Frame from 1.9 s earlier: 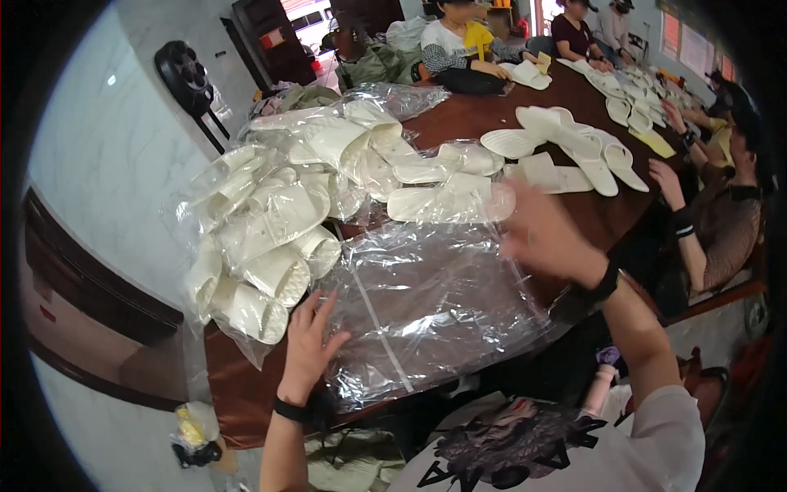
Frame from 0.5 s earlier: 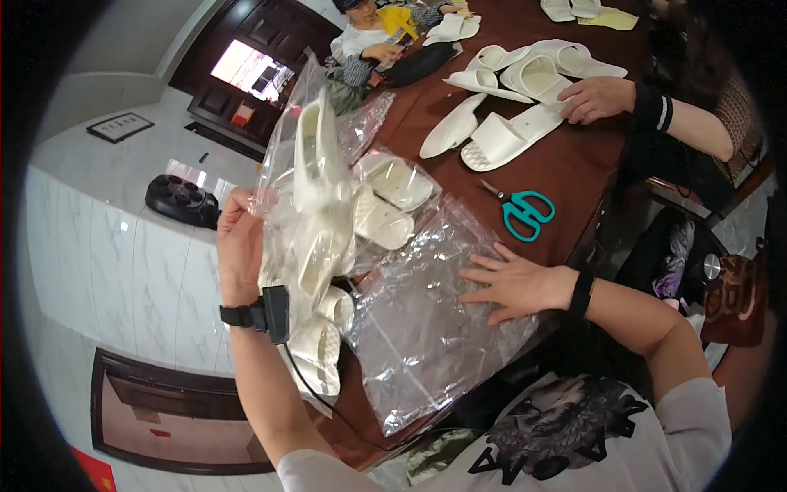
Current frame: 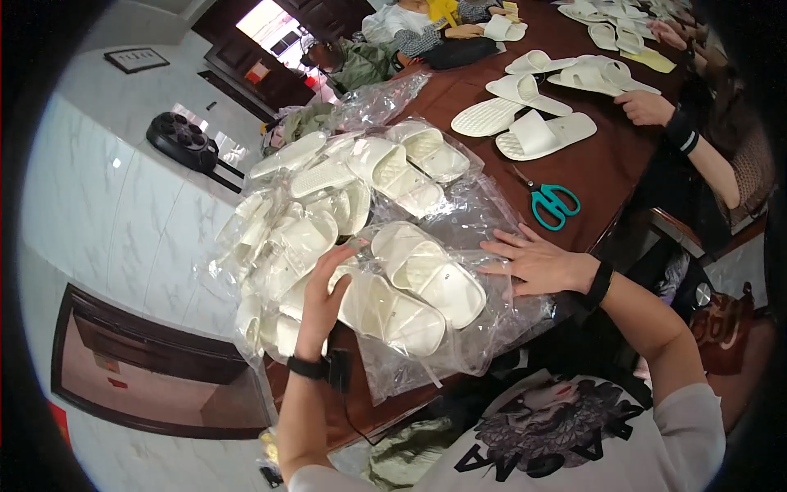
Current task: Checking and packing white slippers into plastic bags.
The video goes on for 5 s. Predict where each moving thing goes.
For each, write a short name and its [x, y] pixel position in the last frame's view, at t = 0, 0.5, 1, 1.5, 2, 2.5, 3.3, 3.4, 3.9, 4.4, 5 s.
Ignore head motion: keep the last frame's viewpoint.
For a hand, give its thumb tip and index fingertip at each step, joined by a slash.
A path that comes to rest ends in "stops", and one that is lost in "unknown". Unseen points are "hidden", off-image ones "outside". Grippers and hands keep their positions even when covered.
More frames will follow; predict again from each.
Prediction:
white slipper: [428, 273] [440, 267] [415, 255] [427, 262] [427, 262] [425, 261] [421, 255] [422, 255] [424, 255] [426, 249] [420, 252]
white slipper: [389, 314] [399, 313] [414, 311] [438, 319] [438, 319] [444, 317] [446, 315] [446, 318] [451, 314] [455, 311] [454, 305]
clear plastic bag: [418, 295] [422, 292] [416, 287] [435, 294] [443, 291] [438, 293] [429, 290] [432, 289] [436, 287] stops
left hand: [352, 281]/[356, 255] [340, 288]/[335, 289] [337, 352]/[344, 355] [346, 329]/[346, 317] [369, 322]/[354, 305] [385, 328]/[370, 310] [392, 334]/[377, 308] [395, 335]/[381, 307] [395, 336]/[387, 311] stops
right hand: [511, 300]/[483, 271] [509, 296]/[488, 265] [509, 293]/[487, 250] [518, 279]/[495, 248] [558, 199]/[553, 187] [492, 245]/[497, 239] [484, 217]/[465, 229] [492, 223]/[472, 226] [469, 229]/[470, 239] [470, 229]/[478, 224] [466, 229]/[470, 224]

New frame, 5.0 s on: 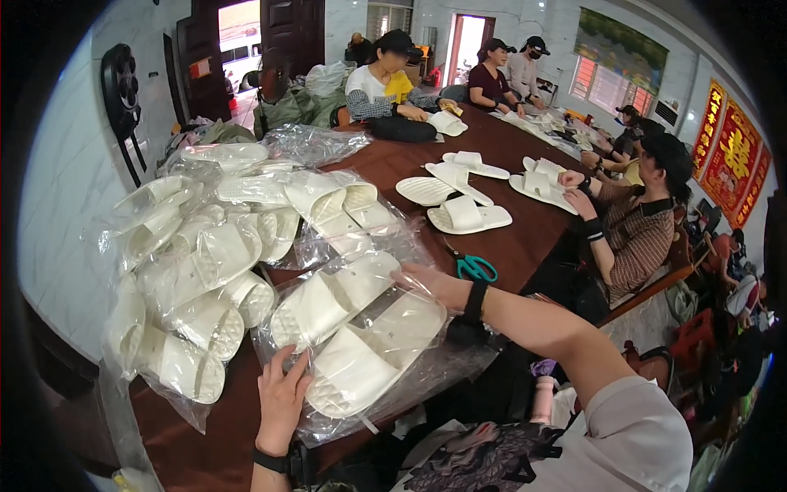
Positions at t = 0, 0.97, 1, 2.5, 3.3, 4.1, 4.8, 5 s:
white slipper: [334, 299] [337, 304] [339, 304] [327, 302] [383, 252] [449, 252] [493, 160] [389, 227]
white slipper: [374, 353] [386, 353] [390, 347] [380, 358] [392, 313] [482, 300] [486, 212] [420, 313]
clear plastic bag: [357, 328] [362, 336] [363, 333] [354, 340] [368, 302] [352, 329] [362, 341] [362, 341]
left hand: [308, 380]/[307, 355] [301, 381]/[306, 355] [301, 380]/[306, 355] [271, 355]/[259, 332] [306, 368]/[279, 340] [296, 397]/[297, 384] [329, 373]/[304, 335] [322, 366]/[298, 330]
right hand: [392, 282]/[389, 280] [407, 298]/[402, 293] [409, 291]/[407, 286] [400, 270]/[398, 249] [441, 236]/[444, 244] [497, 209]/[493, 212] [553, 161]/[544, 164] [478, 201]/[474, 213]

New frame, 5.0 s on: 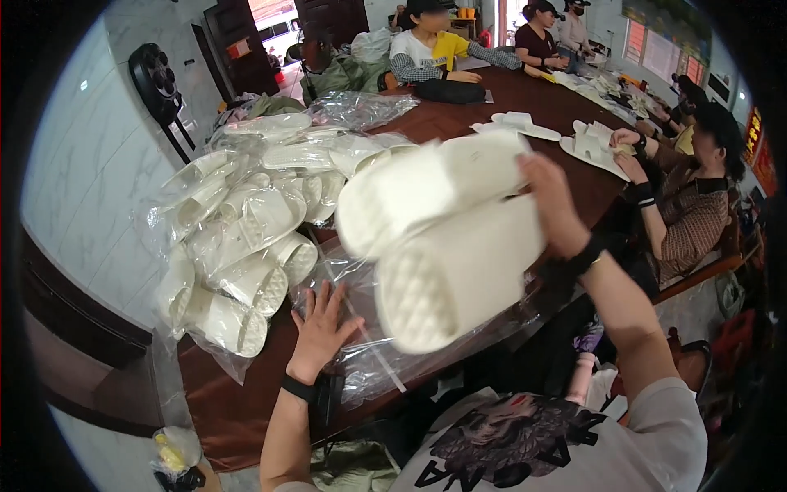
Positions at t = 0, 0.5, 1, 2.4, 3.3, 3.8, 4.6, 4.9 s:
white slipper: [430, 187] [397, 246] [397, 247] [397, 247] [397, 247] [397, 247] [396, 252] [396, 239]
white slipper: [457, 273] [417, 308] [422, 307] [422, 307] [422, 307] [417, 306] [510, 256] [496, 316]
teal-handled scissors: [517, 229] [517, 229] hidden [394, 267] [471, 232] [502, 219] stops
left hand: [362, 323]/[341, 287] [370, 311]/[369, 290] [360, 304]/[355, 294] [360, 293]/[356, 290] [138, 399]/[138, 393] [188, 377]/[184, 367] [356, 253]/[353, 244] [352, 231]/[355, 216]
right hand: [519, 161]/[516, 173] [455, 216]/[459, 227] [499, 225]/[502, 214] [411, 267]/[399, 253] [446, 242]/[438, 237] [417, 278]/[410, 265] [528, 234]/[507, 234] [513, 333]/[498, 338]

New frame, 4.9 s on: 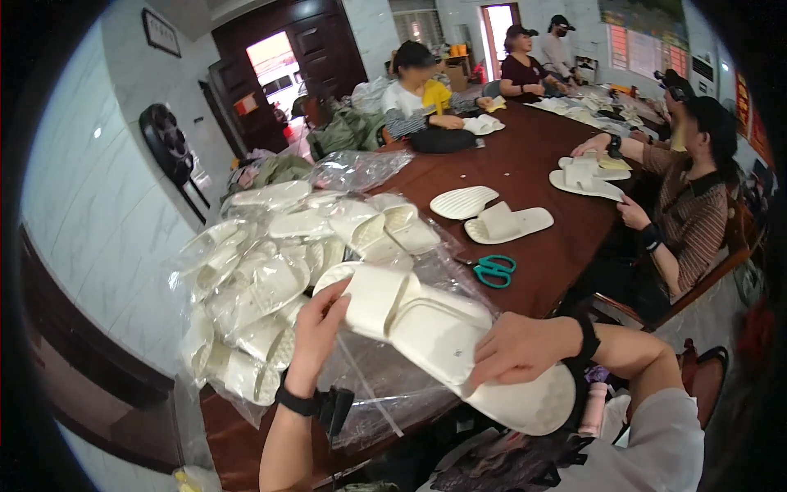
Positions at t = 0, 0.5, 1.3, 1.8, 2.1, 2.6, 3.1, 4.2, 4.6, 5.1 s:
white slipper: [387, 301] [420, 316] [537, 196] stops
white slipper: [480, 367] [476, 388] hidden hidden hidden hidden hidden hidden hidden hidden
white slipper: [408, 225] [408, 225] [408, 225] [394, 191] [384, 165] [389, 324] [393, 317] [387, 318] stops
white slipper: [368, 235] [368, 235] [368, 235] [377, 228] [369, 196] [408, 366] [408, 365] [410, 369] stops
clear plastic bag: [387, 234] [387, 234] [387, 234] [386, 234] [389, 187] [410, 346] [408, 342] [413, 343] [407, 343] [404, 343]
left hand: [346, 298]/[349, 283] [357, 286]/[386, 259] [388, 368]/[380, 344] [395, 367]/[386, 341] [390, 363]/[381, 338] [340, 348]/[329, 334] [340, 350]/[326, 328] [331, 348]/[329, 335] [317, 345]/[315, 333] [312, 342]/[318, 334]
right hand: [489, 383]/[476, 388] [470, 396]/[474, 390] [471, 187]/[464, 181] [381, 201]/[374, 197] [400, 147]/[389, 137] [433, 316]/[413, 314] [484, 286]/[484, 287] [476, 306]/[464, 296] [470, 300]/[459, 282] [444, 293]/[440, 274]

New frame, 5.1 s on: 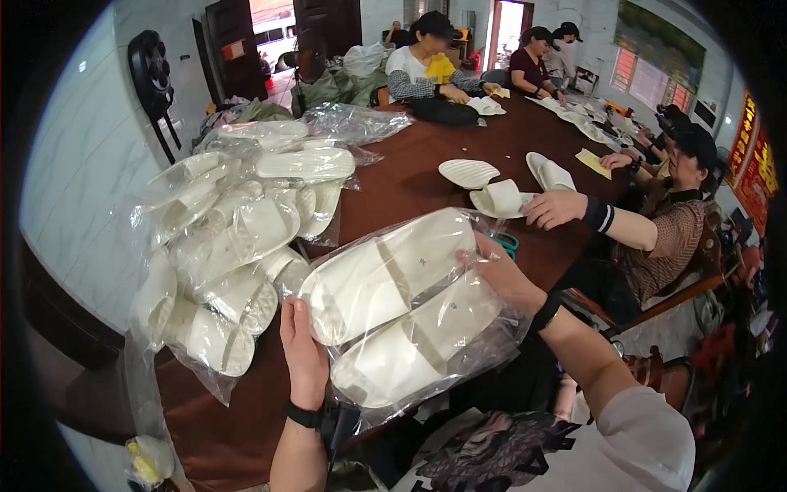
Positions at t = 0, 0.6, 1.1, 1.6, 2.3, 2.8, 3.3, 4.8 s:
white slipper: [386, 274] [387, 287] [403, 278] [449, 200] [453, 192] [456, 198] [445, 201] [413, 208]
white slipper: [416, 341] [398, 357] [393, 350] [417, 270] [386, 257] [409, 271] [390, 279] [405, 250]
clear plastic bag: [403, 310] [392, 323] [388, 318] [396, 261] [383, 248] [393, 262] [372, 271] [399, 271]
left hand: [299, 301]/[305, 293] [274, 305]/[282, 308] [268, 305]/[277, 303] [277, 298]/[294, 293] [286, 300]/[295, 303] [277, 297]/[294, 287] [240, 304]/[250, 301] [383, 343]/[393, 329]
right hand: [455, 260]/[448, 239] [461, 266]/[448, 250] [473, 260]/[461, 257] [531, 207]/[514, 207] [532, 194]/[516, 195] [537, 182]/[522, 183] [526, 184]/[509, 186] [476, 221]/[466, 221]

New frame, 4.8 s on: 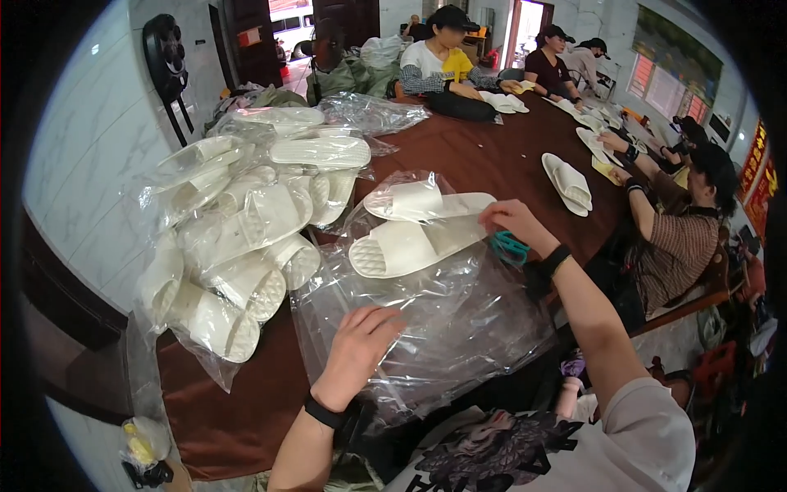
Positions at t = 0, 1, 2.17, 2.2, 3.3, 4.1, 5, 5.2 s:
white slipper: [428, 202] [432, 198] [518, 137] [497, 142] [365, 242] stops
white slipper: [418, 244] [438, 237] [478, 193] [461, 204] [384, 292] stops
clear plastic bag: [412, 264] [413, 276] [416, 293] [407, 301] [413, 316] stops
teal-handled scissors: [508, 246] [508, 246] [508, 246] [508, 246] [505, 250] [479, 240] [456, 232] [390, 274]
left hand: [392, 336]/[403, 323] [366, 327]/[361, 321] [358, 354]/[365, 344] [362, 360]/[367, 350] [327, 284]/[317, 271] [329, 278]/[331, 275] [323, 278]/[323, 278] [323, 278]/[324, 277]
right hand: [491, 219]/[480, 218] [496, 194]/[490, 197] [565, 198]/[551, 198] [554, 204]/[538, 204] [515, 263]/[514, 241] [499, 243]/[493, 230] [455, 251]/[435, 217] [395, 290]/[381, 279]

